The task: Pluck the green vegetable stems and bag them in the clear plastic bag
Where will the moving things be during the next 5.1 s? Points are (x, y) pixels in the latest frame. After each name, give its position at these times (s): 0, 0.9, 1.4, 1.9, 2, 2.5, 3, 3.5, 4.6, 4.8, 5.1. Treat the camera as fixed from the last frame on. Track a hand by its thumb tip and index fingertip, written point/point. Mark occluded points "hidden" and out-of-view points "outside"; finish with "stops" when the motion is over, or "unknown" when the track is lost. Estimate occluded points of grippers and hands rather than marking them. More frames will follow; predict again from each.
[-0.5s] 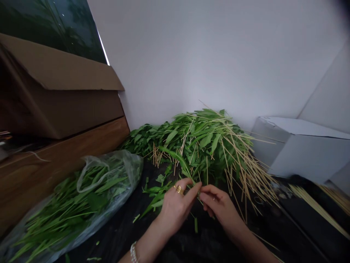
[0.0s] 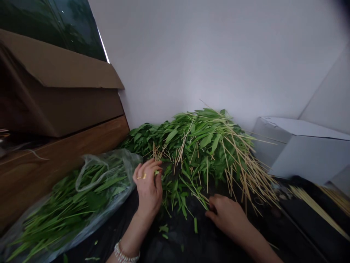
leafy green vegetable stem: (196, 191) (189, 178) (192, 185) (190, 178) (190, 178) (189, 173) (191, 181) (188, 185) (194, 190) (195, 193) (194, 195)
left hand: (159, 173)/(163, 171) (177, 182)/(182, 176) (179, 187)/(184, 181) (160, 170)/(164, 170) (160, 170)/(164, 170) (161, 168)/(162, 166) (178, 181)/(178, 176) (185, 196)/(189, 193) (194, 198)/(200, 190) (194, 199)/(197, 198) (192, 200)/(195, 204)
right hand: (212, 210)/(213, 213) (206, 190)/(204, 192) (205, 192)/(204, 195) (209, 189)/(207, 189) (209, 189)/(207, 189) (208, 189)/(207, 190) (206, 191)/(205, 191) (200, 196)/(199, 197) (202, 199)/(197, 187) (203, 202)/(196, 196) (205, 204)/(199, 206)

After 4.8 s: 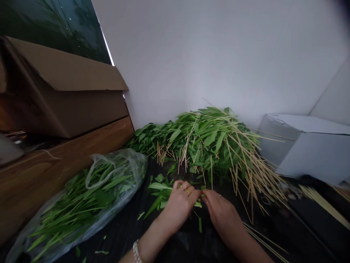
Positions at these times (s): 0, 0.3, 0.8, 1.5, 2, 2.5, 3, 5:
leafy green vegetable stem: (199, 191) (199, 193) (179, 193) (182, 188) hidden hidden hidden hidden
bunch of leafy green stems: hidden hidden hidden hidden (75, 207) (77, 207) (64, 197) outside
left hand: (198, 196)/(201, 195) (196, 198)/(199, 202) (178, 186)/(186, 181) (183, 190)/(185, 183) (57, 196)/(63, 192) (69, 221)/(74, 205) (43, 193)/(48, 186) (3, 148)/outside
right hand: (207, 200)/(200, 194) (209, 202)/(203, 203) (206, 193)/(205, 206) (199, 207)/(194, 210) (198, 213)/(192, 212) (198, 214)/(193, 212) (198, 214)/(193, 212) (199, 214)/(192, 215)

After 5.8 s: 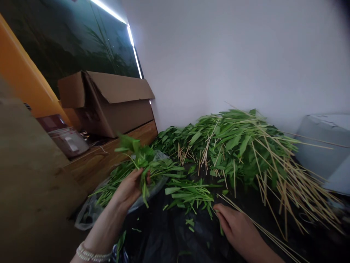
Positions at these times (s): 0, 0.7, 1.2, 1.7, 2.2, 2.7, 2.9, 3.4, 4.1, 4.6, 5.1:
bunch of leafy green stems: (142, 162) (201, 173) (210, 175) (226, 179) hidden hidden hidden hidden hidden hidden hidden
leafy green vegetable stem: hidden hidden hidden (266, 150) (219, 177) (216, 185) (215, 186) (211, 187) (211, 188) (216, 190) (213, 187)
left hand: (145, 169)/(144, 170) (210, 178)/(206, 173) (218, 184)/(217, 181) (229, 200)/(230, 197) (209, 188)/(216, 180) (209, 184)/(214, 180) (208, 184)/(212, 182) (197, 178)/(199, 179) (211, 177)/(212, 178) (211, 188)/(215, 188) (204, 182)/(209, 184)
right hand: (221, 214)/(212, 213) (231, 193)/(225, 195) (235, 191)/(231, 192) (278, 180)/(276, 179) (239, 191)/(235, 189) (230, 198)/(224, 195) (230, 198)/(224, 196) (228, 197)/(222, 199) (229, 198)/(222, 192) (228, 199)/(223, 191) (227, 198)/(222, 200)

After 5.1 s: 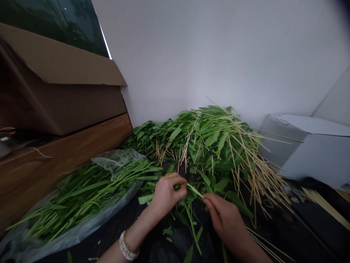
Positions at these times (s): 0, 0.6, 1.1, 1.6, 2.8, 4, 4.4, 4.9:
leafy green vegetable stem: (192, 189) (191, 192) (194, 195) (188, 194) (200, 195) hidden hidden hidden
leafy green vegetable stem: (192, 228) (192, 228) (192, 228) (192, 228) (192, 228) (199, 176) (195, 192) (195, 193)
left hand: (184, 185)/(188, 186) (173, 169)/(176, 171) (191, 196)/(193, 194) (172, 174)/(178, 176) (197, 195)/(198, 199) (173, 176)/(178, 170) (188, 189)/(194, 185) (192, 191)/(192, 189)
right hand: (207, 200)/(202, 203) (208, 200)/(206, 206) (208, 203)/(204, 206) (208, 204)/(202, 206) (211, 193)/(206, 199) (210, 197)/(209, 198) (207, 202)/(202, 201) (207, 202)/(201, 201)

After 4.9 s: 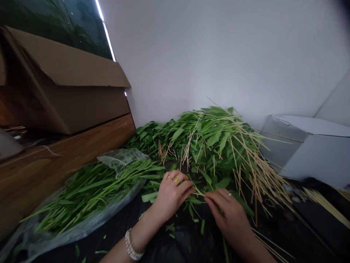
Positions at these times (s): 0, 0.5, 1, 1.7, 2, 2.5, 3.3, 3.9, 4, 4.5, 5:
leafy green vegetable stem: (197, 191) (196, 190) (192, 190) (198, 193) (197, 193) (192, 192) (195, 198) (180, 184) (180, 183) hidden hidden
leafy green vegetable stem: (225, 245) (225, 245) (225, 245) (225, 245) (225, 245) (225, 245) (225, 245) (225, 245) (220, 207) (208, 183) (201, 186)
left hand: (194, 189)/(194, 186) (187, 184)/(191, 185) (174, 174)/(177, 178) (192, 193)/(195, 189) (190, 193)/(193, 191) (164, 163)/(168, 164) (202, 203)/(201, 199) (190, 181)/(192, 184) (190, 182)/(192, 185) (189, 182)/(192, 185) (192, 192)/(197, 189)
right hand: (209, 199)/(203, 198) (209, 196)/(204, 200) (209, 197)/(204, 202) (210, 198)/(204, 194) (209, 199)/(202, 199) (209, 198)/(202, 195) (209, 205)/(201, 195) (227, 190)/(225, 191) (219, 200)/(225, 207) (220, 189)/(220, 195) (212, 196)/(212, 200)

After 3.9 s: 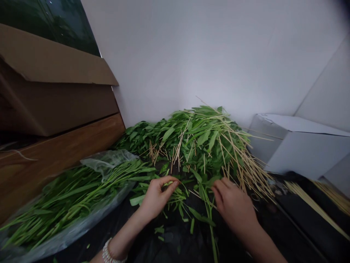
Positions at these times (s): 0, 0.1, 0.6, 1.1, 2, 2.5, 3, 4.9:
leafy green vegetable stem: (208, 206) (208, 206) (196, 183) (189, 185) (182, 188) (185, 169) (187, 172) (185, 175)
left hand: (179, 182)/(181, 185) (178, 182)/(181, 185) (178, 183)/(181, 186) (181, 193)/(185, 189) (174, 187)/(179, 188) (149, 163)/(152, 166) (153, 166)/(157, 171) unknown
right hand: (215, 189)/(214, 190) (209, 199)/(214, 205) (208, 188)/(209, 194) (200, 196)/(200, 200) (199, 196)/(195, 196) (207, 188)/(202, 186) (201, 190)/(202, 194) (198, 190)/(196, 197)

